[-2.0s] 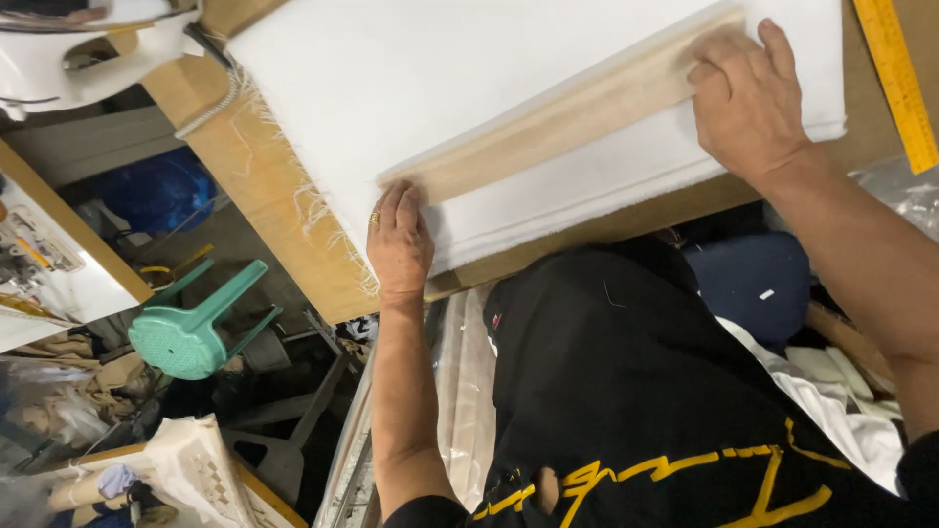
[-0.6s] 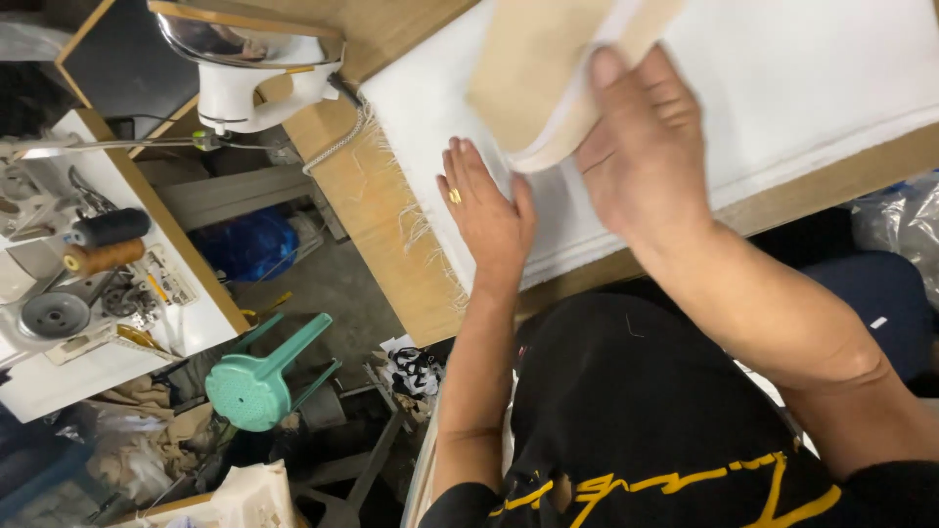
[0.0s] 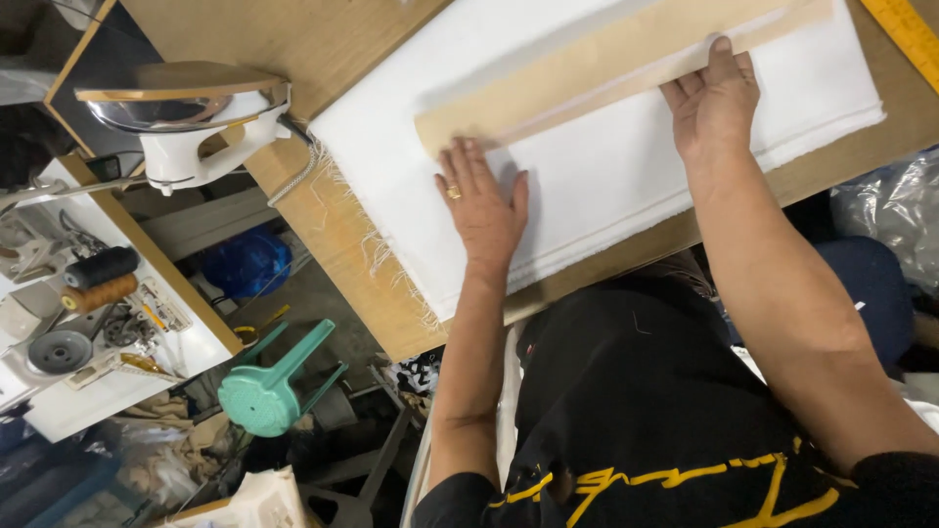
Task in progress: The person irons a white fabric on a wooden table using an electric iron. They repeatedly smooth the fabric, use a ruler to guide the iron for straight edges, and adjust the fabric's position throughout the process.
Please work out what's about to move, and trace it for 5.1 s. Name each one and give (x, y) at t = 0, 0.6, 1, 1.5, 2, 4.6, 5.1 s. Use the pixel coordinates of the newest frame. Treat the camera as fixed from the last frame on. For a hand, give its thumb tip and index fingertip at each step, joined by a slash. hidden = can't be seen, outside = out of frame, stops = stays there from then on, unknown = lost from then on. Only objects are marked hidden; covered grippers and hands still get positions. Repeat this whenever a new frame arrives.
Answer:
beige fabric strip: (624, 62) (565, 71) (510, 108) (493, 118) (500, 120) (531, 118) (533, 134)
left hand: (524, 173)/(468, 142) (432, 191)/(414, 169) (399, 189)/(385, 165) (415, 168)/(421, 150) (430, 180)/(433, 175) (433, 204)/(450, 186) (433, 203)/(448, 186)
right hand: (722, 37)/(713, 37) (639, 22)/(628, 25) (556, 156)/(554, 131) (454, 222)/(450, 188) (452, 227)/(447, 193) (538, 167)/(523, 148) (469, 187)/(458, 182)

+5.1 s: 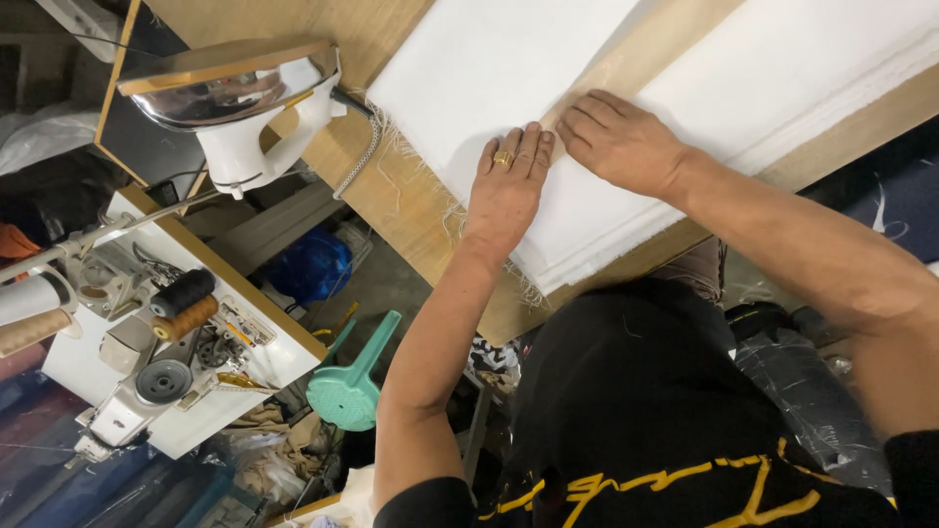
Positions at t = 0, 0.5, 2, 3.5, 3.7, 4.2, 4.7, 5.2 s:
white and chrome electric iron: (242, 111) (242, 111) (248, 84) (483, 132) (485, 137) (490, 134) stops
left hand: (529, 158)/(547, 133) (557, 180)/(548, 137) (288, 132)/(286, 122) (504, 159)/(459, 150) (508, 161)/(460, 151) (515, 156)/(463, 147) stops
right hand: (577, 127)/(562, 124) (582, 144)/(557, 126) (567, 196)/(547, 146) (568, 201)/(545, 155) (567, 201)/(544, 155) (568, 202)/(545, 155) (575, 194)/(555, 143) (641, 87)/(598, 61)

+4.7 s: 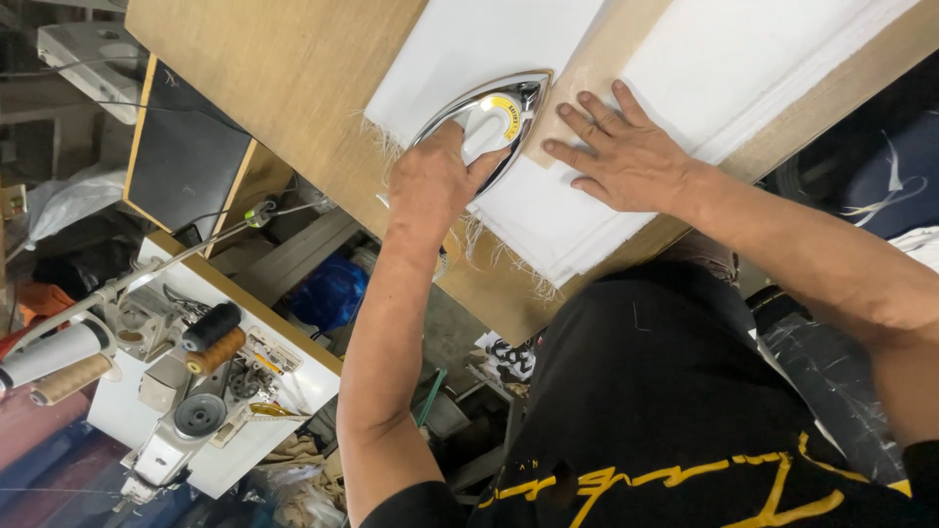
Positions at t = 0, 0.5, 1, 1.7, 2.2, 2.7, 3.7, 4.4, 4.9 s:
beige fabric strip: (631, 22) (627, 17) outside (627, 1) (624, 8) (637, 10) (632, 10) (646, 4) (635, 3)
white and chrome electric iron: (478, 135) (477, 135) (481, 131) (477, 133) (477, 127) (486, 122) (482, 129) (490, 116) (500, 117)
left hand: (509, 155)/(456, 152) (507, 157)/(453, 152) (501, 155)/(454, 151) (505, 156)/(452, 154) (509, 150)/(455, 151) (513, 143)/(461, 143) (516, 146)/(462, 148) (529, 132)/(473, 134) (534, 133)/(477, 134)
right hand: (568, 187)/(543, 141) (617, 75)/(572, 56) (589, 71)/(569, 56) (615, 71)/(583, 61) (617, 70)/(587, 66) (588, 105)/(594, 64) (600, 83)/(574, 81) (604, 89)/(579, 82) (620, 39)/(591, 36)

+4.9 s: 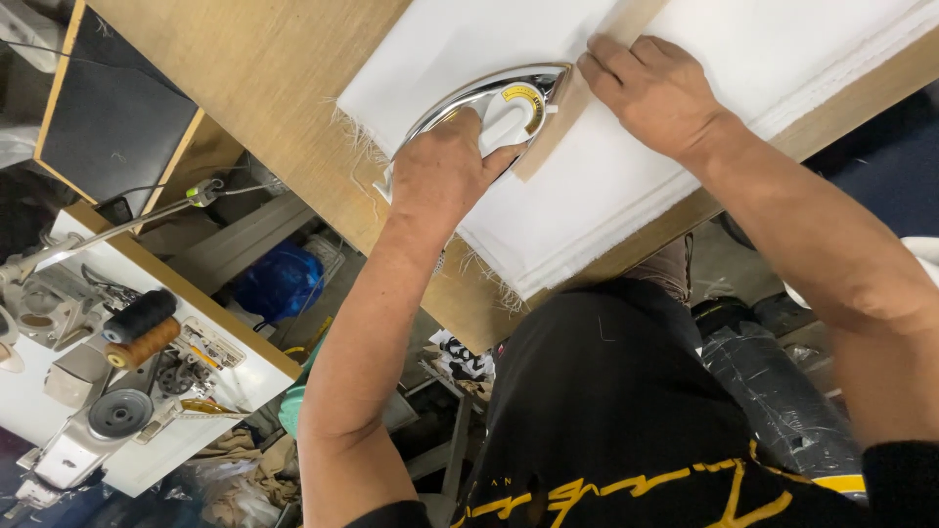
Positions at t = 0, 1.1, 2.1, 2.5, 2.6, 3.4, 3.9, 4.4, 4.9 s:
beige fabric strip: (628, 25) (643, 27) (646, 16) (646, 16) (646, 16) (646, 16) (646, 16) (655, 8) (656, 11)
white and chrome electric iron: (490, 126) (496, 111) (510, 104) (518, 90) (520, 90) (536, 75) (534, 84) (544, 77) (539, 77)
left hand: (524, 148)/(464, 141) (532, 131)/(473, 130) (545, 126)/(486, 120) (554, 111)/(493, 111) (555, 113)/(494, 109) (568, 100)/(507, 85) (560, 104)/(498, 89) (574, 102)/(505, 95) (577, 103)/(506, 97)
right hand: (616, 63)/(589, 56) (599, 91)/(617, 65) (595, 101)/(620, 45) (594, 103)/(621, 46) (594, 105)/(621, 46) (617, 119)/(625, 49) (624, 99)/(630, 46) (688, 49)/(656, 10) (677, 17)/(652, 7)

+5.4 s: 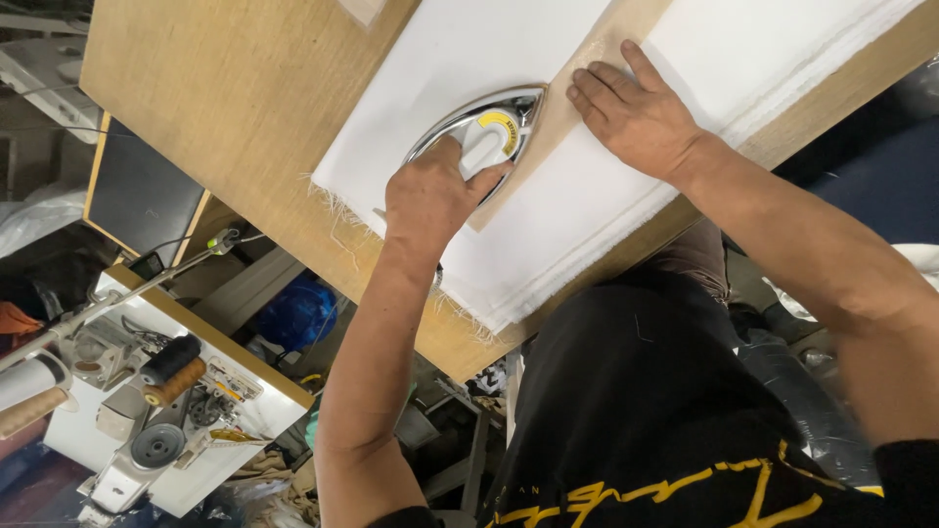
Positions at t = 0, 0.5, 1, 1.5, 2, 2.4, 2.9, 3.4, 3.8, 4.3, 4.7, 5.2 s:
beige fabric strip: (587, 76) (588, 76) (586, 72) (589, 68) (591, 69) (594, 68) (594, 68) (603, 62) (617, 52) (613, 58) (613, 58) (626, 50)
white and chrome electric iron: (475, 147) (487, 129) (494, 126) (495, 122) (499, 119) (503, 109) (508, 103) (517, 91) (526, 83) (527, 82) (531, 79) (550, 64)
left hand: (510, 168)/(450, 163) (521, 150)/(459, 144) (527, 147)/(466, 142) (528, 146)/(465, 142) (532, 141)/(469, 135) (535, 132)/(473, 125) (543, 126)/(477, 119) (553, 113)/(488, 107) (564, 111)/(498, 102) (565, 109)/(498, 101) (567, 103)/(500, 96) (587, 86)/(518, 79)
right hand: (598, 95)/(572, 90) (606, 104)/(579, 89) (621, 71)/(587, 53) (611, 55)/(589, 48) (626, 57)/(606, 54) (629, 58)/(609, 54) (632, 58)/(613, 55) (639, 64)/(616, 56) (655, 55)/(644, 35) outside/(679, 14) outside/(692, 20) outside/(685, 6)

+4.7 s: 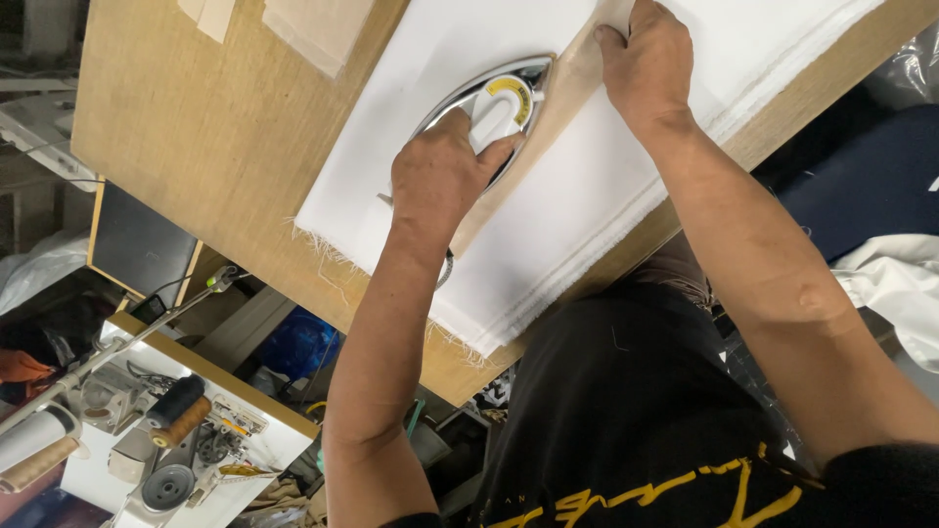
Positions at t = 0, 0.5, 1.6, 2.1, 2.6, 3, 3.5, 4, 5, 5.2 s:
beige fabric strip: (568, 88) (578, 81) (599, 57) (596, 52) (609, 46) (613, 36) (625, 26) (628, 24) (639, 20) (642, 17)
white and chrome electric iron: (484, 120) (500, 106) (523, 83) (517, 68) (538, 64) (547, 38) (561, 30) (561, 31) (579, 12) (582, 7)
left hand: (520, 140)/(457, 137) (537, 124)/(473, 121) (563, 100)/(495, 98) (557, 89)/(488, 91) (577, 81)/(506, 82) (588, 61)/(514, 59) (602, 53)/(526, 55) (604, 53)/(529, 54) (625, 34)/(548, 37) (627, 27)/(549, 34)
right hand: (606, 28)/(637, 49) (608, 27)/(628, 37) outside/(644, 13) outside outside outside outside outside outside outside

